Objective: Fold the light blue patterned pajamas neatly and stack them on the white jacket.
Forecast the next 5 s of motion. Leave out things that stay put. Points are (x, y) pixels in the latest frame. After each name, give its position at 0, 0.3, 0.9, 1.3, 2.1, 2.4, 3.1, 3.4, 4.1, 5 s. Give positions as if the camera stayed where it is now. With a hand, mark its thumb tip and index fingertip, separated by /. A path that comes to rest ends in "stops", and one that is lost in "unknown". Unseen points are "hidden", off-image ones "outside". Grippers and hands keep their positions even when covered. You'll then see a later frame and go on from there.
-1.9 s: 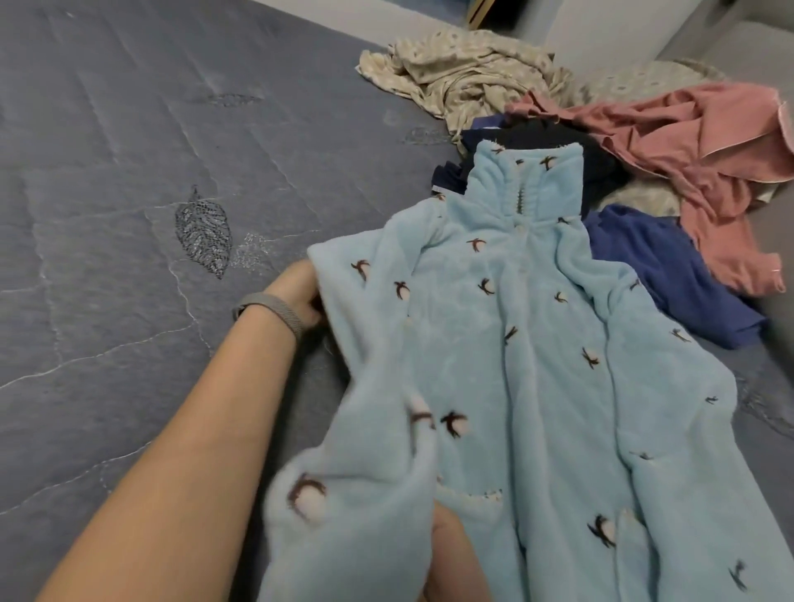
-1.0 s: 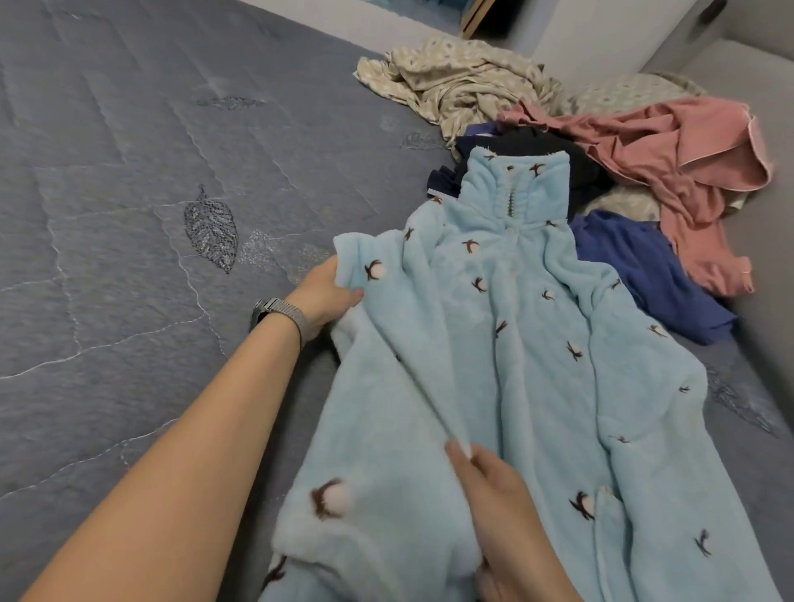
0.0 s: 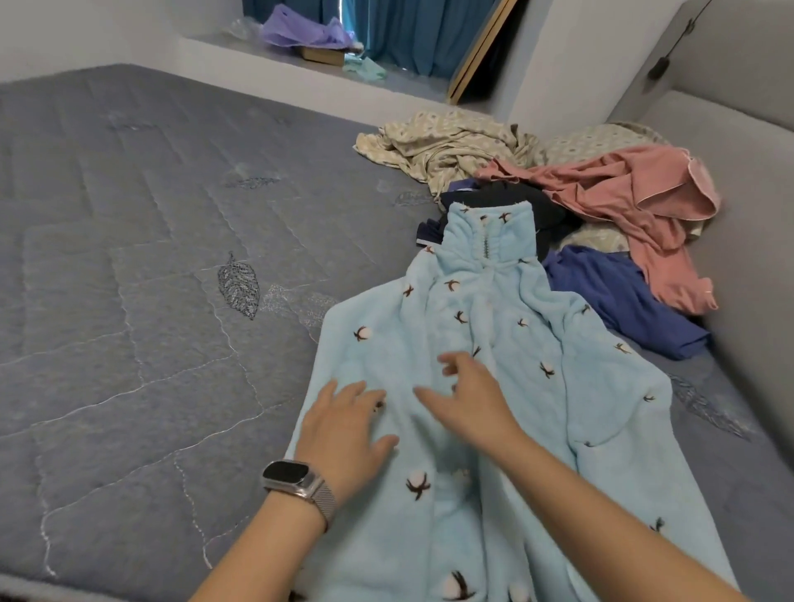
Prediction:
light blue patterned pajama top: (496, 416) (472, 408) (470, 378) (478, 374) (482, 367) (482, 379) (480, 385) (488, 384) (536, 516) (548, 586)
left hand: (398, 425)/(385, 372) (416, 415)/(409, 360) (425, 412)/(408, 364) (436, 399)/(415, 341) (437, 401)/(412, 350) (436, 401)/(412, 348) (435, 404)/(412, 352) (431, 362)/(415, 351) (481, 513)/(470, 488) outside/(384, 558)
right hand: (414, 384)/(436, 355) (396, 286)/(433, 281) (436, 284)/(452, 275) (484, 254)/(486, 211) (522, 231)/(521, 227) (549, 309)/(531, 302) (497, 307)/(511, 287) (536, 301)/(532, 279) (681, 553)/(725, 542) outside

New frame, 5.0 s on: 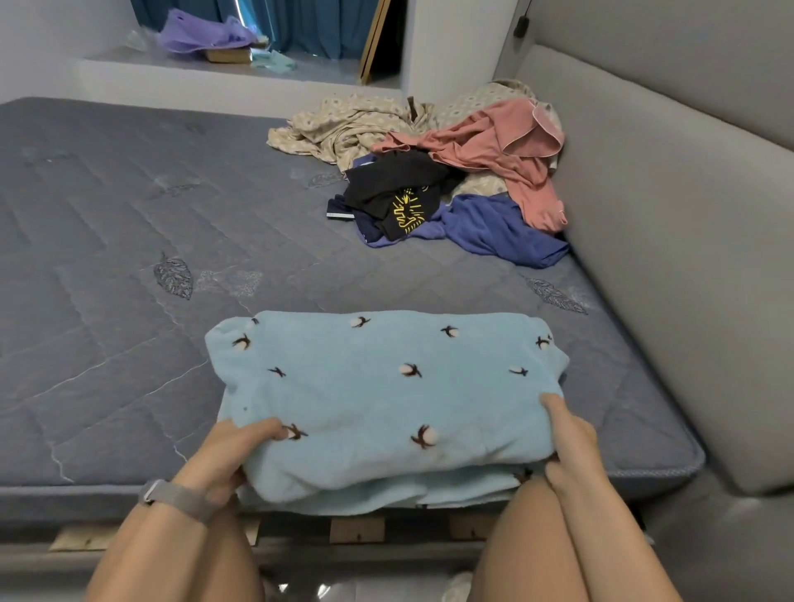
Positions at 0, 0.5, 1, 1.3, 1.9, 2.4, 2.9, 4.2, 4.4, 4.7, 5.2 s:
light blue patterned pajama top: (391, 403) (386, 406) (382, 407) (384, 409) (394, 411) (389, 413) (389, 418) (385, 418) (386, 417) (391, 411) (392, 414)
left hand: (301, 429)/(289, 413) (278, 388)/(279, 396) (235, 387)/(243, 400) (260, 405)/(243, 395) (258, 423)/(215, 413) (263, 411)/(251, 383) (315, 441)/(299, 390) (267, 359)/(208, 354) (274, 352)/(232, 346) (258, 322)/(261, 323) (286, 334)/(272, 343)
right hand: (534, 394)/(529, 401) (517, 380)/(511, 391) (510, 399)/(503, 406) (527, 398)/(520, 413) (580, 437)/(596, 424) (544, 417)/(567, 378) (474, 416)/(486, 368) (500, 379)/(541, 367) (512, 366)/(557, 353) (503, 345)/(518, 362) (527, 324)/(530, 331)

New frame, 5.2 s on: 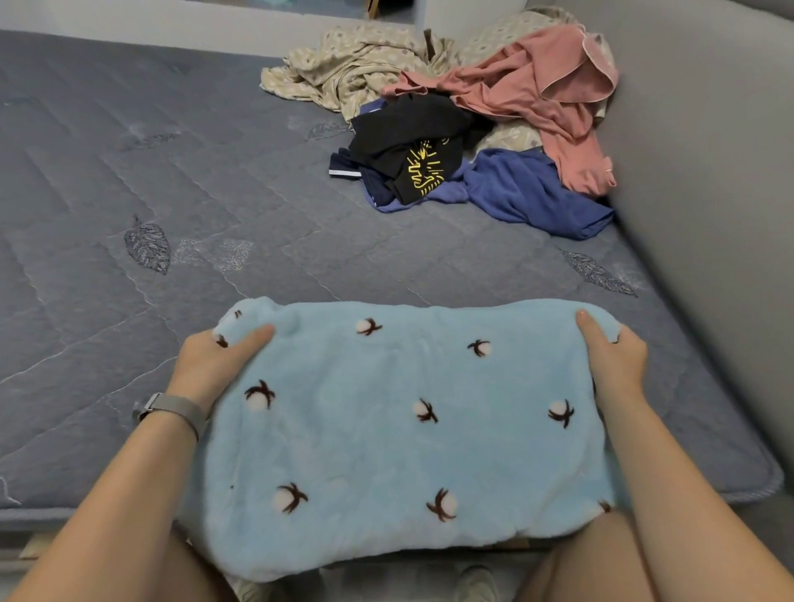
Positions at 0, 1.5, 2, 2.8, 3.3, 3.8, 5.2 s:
light blue patterned pajama top: (409, 426) (263, 437) (292, 415) (280, 413) (293, 416) (223, 255) outside
left hand: (277, 325)/(260, 335) (142, 349)/(224, 364) (238, 390)/(229, 406) (216, 378)/(209, 413) (246, 397)/(238, 401) (142, 215)/(173, 244) outside
right hand: (580, 315)/(581, 323) (136, 350)/(168, 354) (196, 475)/(182, 386) (271, 440)/(301, 360) (312, 422)/(342, 409) (281, 224)/(291, 249) outside

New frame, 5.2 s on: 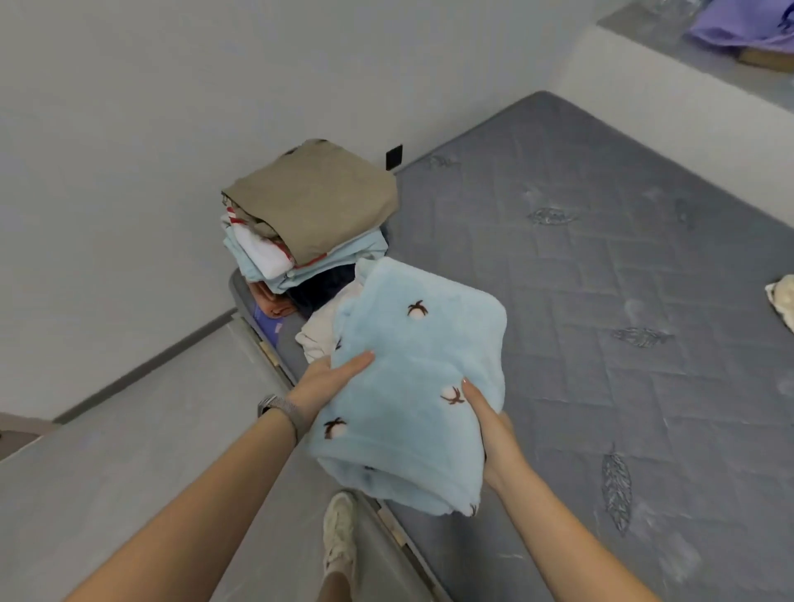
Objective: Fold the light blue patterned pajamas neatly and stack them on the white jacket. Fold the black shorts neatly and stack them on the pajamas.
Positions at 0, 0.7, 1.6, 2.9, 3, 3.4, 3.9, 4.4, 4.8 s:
light blue patterned pajama top: (413, 382) (370, 323) (364, 319) hidden hidden hidden hidden outside outside
left hand: (378, 353)/(376, 360) (372, 335)/(356, 292) (391, 343)/(392, 312) outside outside outside outside unknown
right hand: (456, 383)/(454, 381) (378, 312)/(433, 308) (445, 324)/(458, 307) outside outside outside outside outside outside

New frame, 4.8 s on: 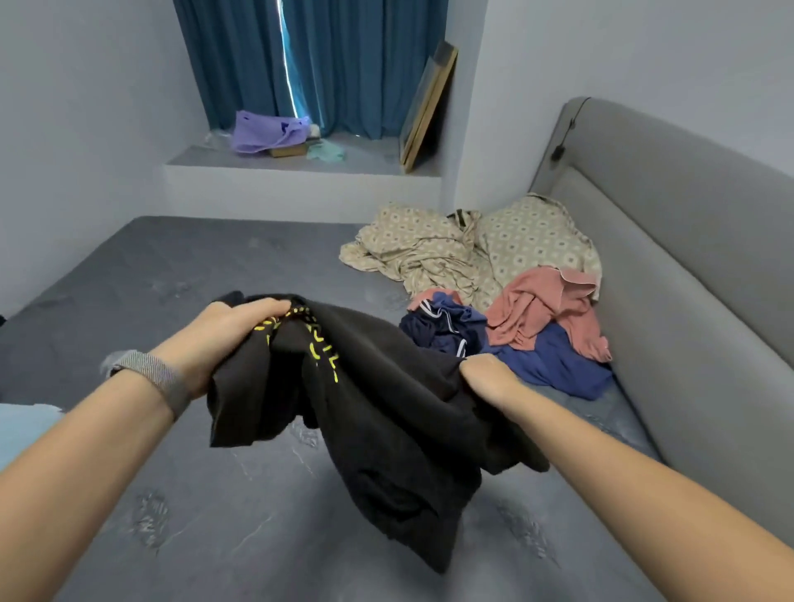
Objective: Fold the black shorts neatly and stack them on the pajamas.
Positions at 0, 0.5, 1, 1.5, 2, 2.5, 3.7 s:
black shorts with yellow print: (378, 403) (475, 486) (463, 494) (474, 514) (478, 571) (483, 577) outside
left hand: (294, 303)/(294, 318) (404, 496)/(392, 482) (410, 527)/(388, 503) (410, 521)/(381, 506) (481, 543)/(490, 524) (504, 509)/(517, 498) outside
right hand: (476, 365)/(479, 368) (538, 483)/(544, 466) (520, 509)/(531, 484) (551, 502)/(543, 505) (505, 530)/(501, 515) (508, 541)/(509, 512) outside

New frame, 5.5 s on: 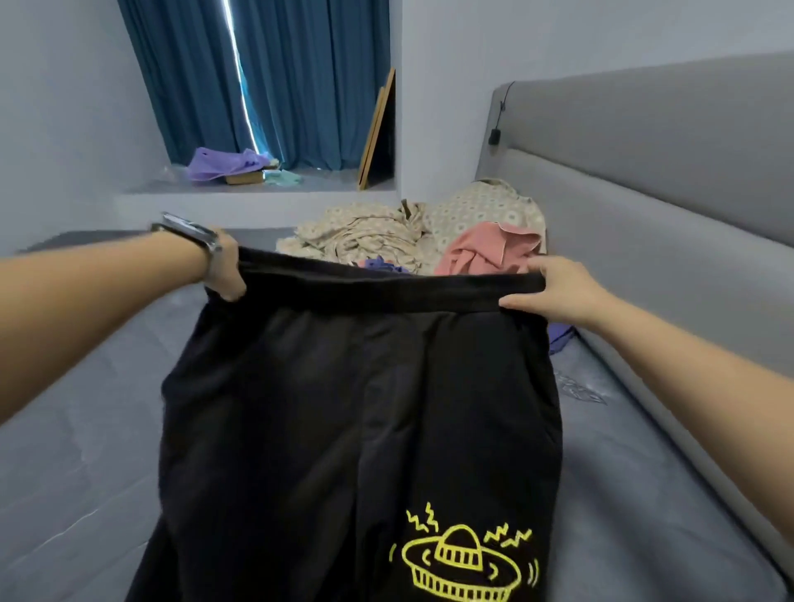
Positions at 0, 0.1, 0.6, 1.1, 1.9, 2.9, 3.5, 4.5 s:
black shorts with yellow print: (366, 434) (382, 436) (392, 453) (383, 470) (360, 501) (360, 504) (361, 506) (359, 521)
left hand: (245, 307)/(214, 289) (299, 328)/(254, 316) (315, 365)/(307, 353) (330, 420)/(310, 411) outside/(318, 577) outside outside outside
right hand: (499, 303)/(529, 297) (489, 327)/(503, 320) (463, 373)/(471, 367) (456, 400)/(483, 371) outside outside outside outside/(553, 601)

